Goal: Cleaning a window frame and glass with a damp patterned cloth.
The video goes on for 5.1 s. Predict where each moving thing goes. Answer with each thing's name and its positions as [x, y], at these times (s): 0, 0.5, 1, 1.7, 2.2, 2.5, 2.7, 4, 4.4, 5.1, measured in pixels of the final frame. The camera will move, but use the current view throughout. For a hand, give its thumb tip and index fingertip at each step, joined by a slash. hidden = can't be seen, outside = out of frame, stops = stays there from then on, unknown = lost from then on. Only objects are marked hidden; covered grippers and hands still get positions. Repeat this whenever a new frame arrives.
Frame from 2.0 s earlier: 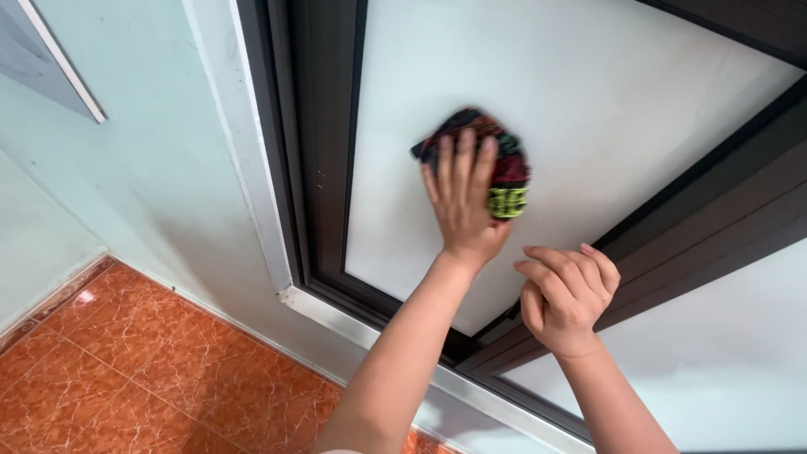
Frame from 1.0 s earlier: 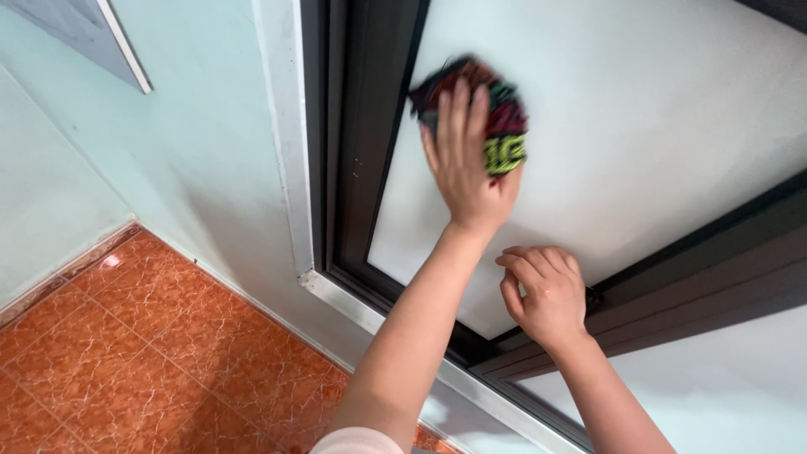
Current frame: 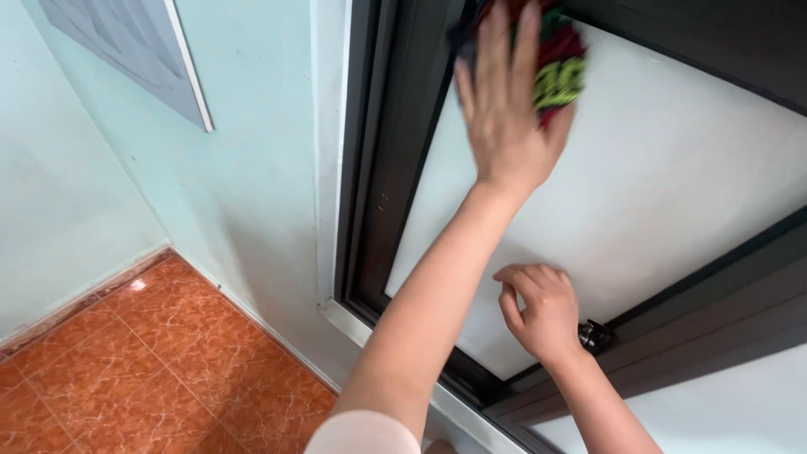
multicolored patterned cloth: [527, 53] [402, 236] [472, 35] [370, 195] [389, 90] [375, 243] [384, 217] [383, 268] [364, 293] [362, 293]
left hand: [572, 97]/[523, 29] [427, 233]/[385, 219] [516, 69]/[459, 14] [388, 189]/[348, 175] [421, 106]/[388, 59] [401, 244]/[363, 224] [412, 219]/[367, 203] [384, 256]/[400, 258] [362, 276]/[373, 290] [368, 284]/[354, 292]
right hand: [507, 285]/[500, 278] [468, 298]/[459, 291] [468, 297]/[459, 293] [467, 295]/[459, 291] [461, 291]/[452, 287] [455, 288]/[448, 284] [454, 293]/[446, 287] [459, 298]/[442, 293] [455, 298]/[440, 295] [453, 357]/[434, 348]

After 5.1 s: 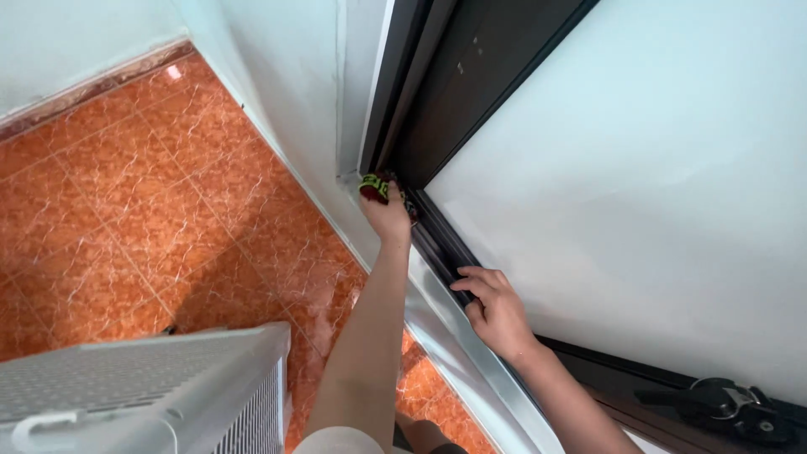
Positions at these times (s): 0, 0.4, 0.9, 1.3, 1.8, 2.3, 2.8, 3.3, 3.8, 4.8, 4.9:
multicolored patterned cloth: [383, 193] [420, 234] [422, 205] [465, 247] [446, 192] [555, 257] [528, 267] outside hidden [637, 285] [591, 278]
left hand: [394, 184]/[374, 188] [432, 229]/[401, 236] [436, 206]/[416, 196] [476, 250]/[464, 242] [455, 182]/[427, 174] [578, 257]/[541, 220] [534, 268]/[511, 259] outside unknown
right hand: [477, 305]/[456, 288] [473, 309]/[459, 289] [478, 307]/[466, 294] [481, 293]/[480, 279] [533, 312]/[528, 290] [507, 298]/[509, 290] [577, 359]/[571, 334] outside outside outside [735, 450]/[728, 423]

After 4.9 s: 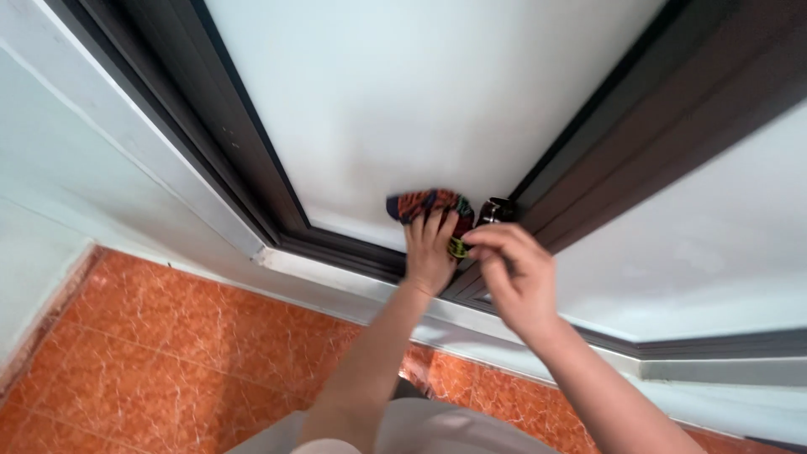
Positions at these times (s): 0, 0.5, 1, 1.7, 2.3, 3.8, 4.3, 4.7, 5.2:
multicolored patterned cloth: [435, 217] [397, 214] [322, 231] [407, 270] [362, 273] [376, 286] [531, 359] outside hidden
left hand: [460, 248]/[458, 217] [403, 222]/[380, 203] [338, 233]/[319, 228] [398, 257]/[407, 253] [357, 272]/[348, 275] [411, 292]/[378, 282] [544, 346]/[543, 346] outside unknown
right hand: [491, 253]/[470, 240] [461, 272]/[444, 263] [454, 284]/[436, 272] [438, 298]/[422, 286] [393, 295]/[379, 288] [438, 312]/[427, 305] [584, 363]/[576, 345] [798, 403]/outside unknown

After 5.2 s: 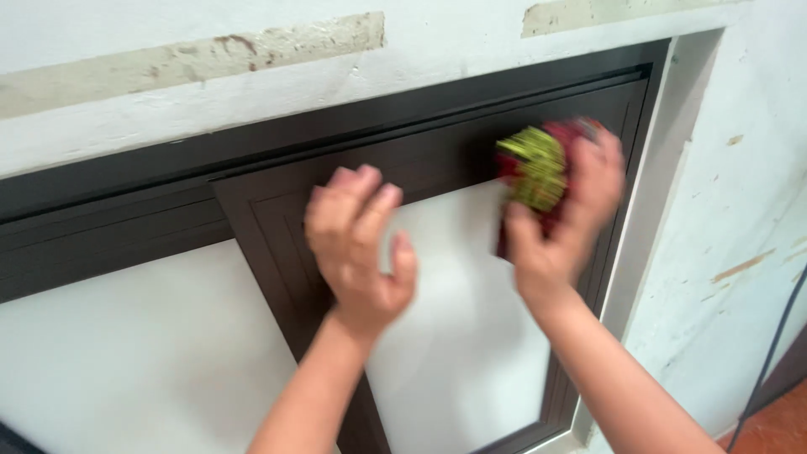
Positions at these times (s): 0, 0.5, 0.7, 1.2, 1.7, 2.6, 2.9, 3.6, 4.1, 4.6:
multicolored patterned cloth: [549, 177] [534, 140] [610, 111] [642, 109] [526, 144] [565, 134] [436, 175] [301, 206] [268, 307] [312, 418]
left hand: [401, 229]/[391, 189] [348, 221]/[316, 170] [345, 218]/[315, 168] [353, 207]/[320, 164] [355, 202]/[326, 156] [340, 225]/[292, 181] [310, 271]/[221, 228] [96, 349]/[112, 293] [156, 290]/[202, 308] [262, 231]/[263, 268]
right hand: [518, 205]/[579, 149] [516, 168]/[530, 119] [563, 132]/[620, 85] [587, 147]/[634, 80] [493, 195]/[511, 126] [523, 166]/[557, 106] [388, 223]/[410, 153] [274, 278]/[234, 217] [290, 349]/[224, 347] [347, 447]/[290, 451]

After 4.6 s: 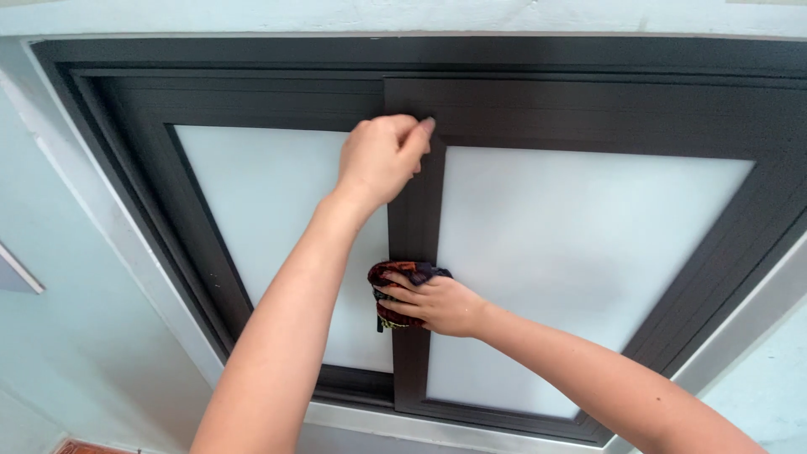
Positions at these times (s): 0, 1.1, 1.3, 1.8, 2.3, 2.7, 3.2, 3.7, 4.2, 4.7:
multicolored patterned cloth: [406, 293] [440, 259] [451, 278] [457, 274] [505, 268] [632, 175] [466, 211] [684, 197] [468, 183] [742, 249]
left hand: [433, 122]/[420, 155] [416, 116]/[411, 150] [413, 113]/[406, 153] [407, 111]/[402, 149] [440, 134]/[414, 138] [439, 169]/[417, 156] [410, 188]/[404, 161] [408, 187]/[393, 150] [409, 187]/[399, 152] [412, 182]/[400, 144]
right hand: [423, 327]/[384, 305] [438, 292]/[411, 261] [468, 298]/[429, 281] [464, 311]/[435, 283] [499, 299]/[480, 263] [568, 199]/[614, 159] [445, 249]/[431, 208] [630, 219]/[681, 173] [439, 220]/[444, 171] [680, 260]/[743, 226]

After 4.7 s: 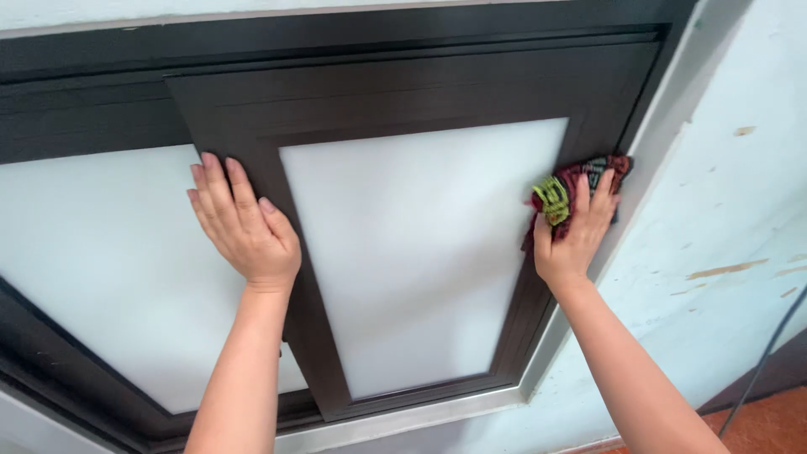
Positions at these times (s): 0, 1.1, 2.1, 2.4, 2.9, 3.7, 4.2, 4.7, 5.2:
multicolored patterned cloth: [577, 195] [626, 54] [624, 53] [568, 197] [574, 149] [516, 165] [450, 290] [356, 233] [500, 168]
left hand: [259, 199]/[230, 159] [307, 184]/[275, 139] [299, 185]/[270, 140] [299, 187]/[270, 142] [296, 189]/[269, 144] [291, 195]/[264, 150] [285, 194]/[259, 150] [283, 199]/[254, 156] [277, 201]/[247, 158]
right hand: [537, 216]/[573, 176] [577, 86]/[645, 23] [577, 83]/[649, 22] [535, 212]/[585, 173] [538, 169]/[590, 123] [482, 202]/[502, 155] [451, 313]/[427, 295] [344, 273]/[325, 234] [466, 192]/[502, 152]

